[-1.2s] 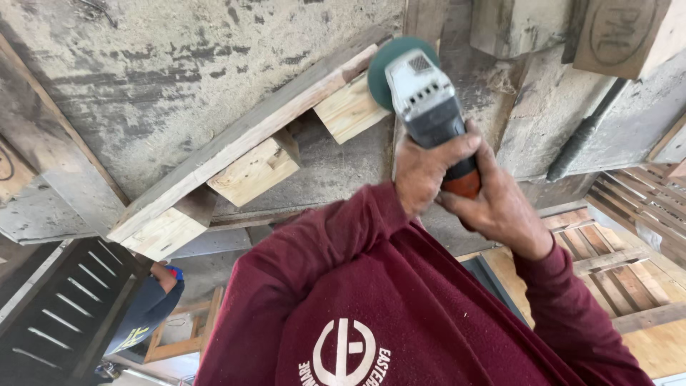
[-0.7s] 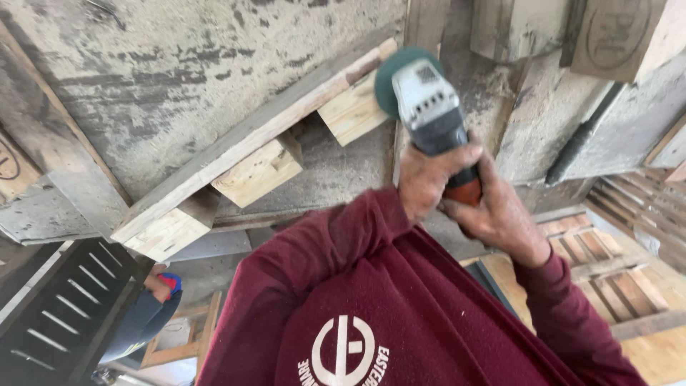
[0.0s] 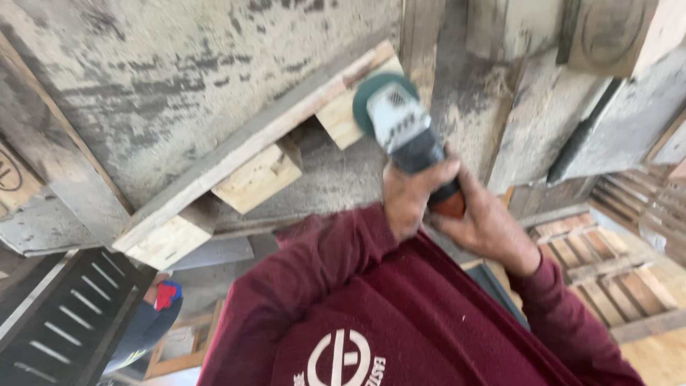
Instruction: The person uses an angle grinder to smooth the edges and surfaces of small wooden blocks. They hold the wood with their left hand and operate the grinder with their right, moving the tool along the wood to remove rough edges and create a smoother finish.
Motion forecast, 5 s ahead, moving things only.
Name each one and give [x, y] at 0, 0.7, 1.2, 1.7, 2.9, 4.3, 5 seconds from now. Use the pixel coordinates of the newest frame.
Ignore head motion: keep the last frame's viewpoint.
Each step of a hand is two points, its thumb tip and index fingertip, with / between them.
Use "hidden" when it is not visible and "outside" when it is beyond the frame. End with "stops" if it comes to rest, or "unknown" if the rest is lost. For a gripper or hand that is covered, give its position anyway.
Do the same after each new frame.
angle grinder with green sanding disc: [411, 144] [401, 149] [406, 135] [428, 148] [395, 139] [412, 129] [381, 179]
left hand: [452, 160]/[445, 145] [441, 164]/[434, 151] [445, 170]/[438, 154] [465, 173]/[459, 158] [431, 170]/[425, 157] [449, 156]/[442, 139] [418, 198]/[412, 184]
right hand: [428, 215]/[451, 141] [416, 221]/[438, 145] [421, 219]/[445, 147] [432, 219]/[464, 151] [411, 218]/[435, 149] [426, 211]/[452, 138] [401, 243]/[419, 177]

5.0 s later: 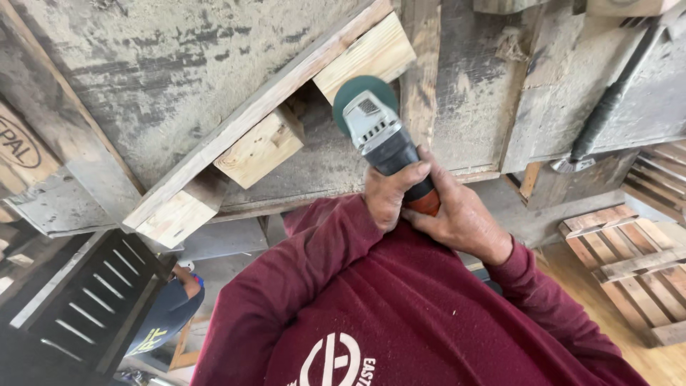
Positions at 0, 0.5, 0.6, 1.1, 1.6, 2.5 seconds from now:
angle grinder with green sanding disc: [386, 145] [417, 133] [422, 130] [468, 114] [454, 141] [379, 170]
left hand: [424, 162]/[419, 151] [452, 158]/[444, 142] [456, 157]/[448, 140] [498, 150]/[491, 130] [472, 183]/[457, 141] [363, 246]/[346, 217]
right hand: [408, 212]/[426, 142] [426, 201]/[453, 135] [430, 199]/[459, 133] [456, 183]/[494, 126] [435, 178]/[465, 137] [374, 184]/[391, 137]

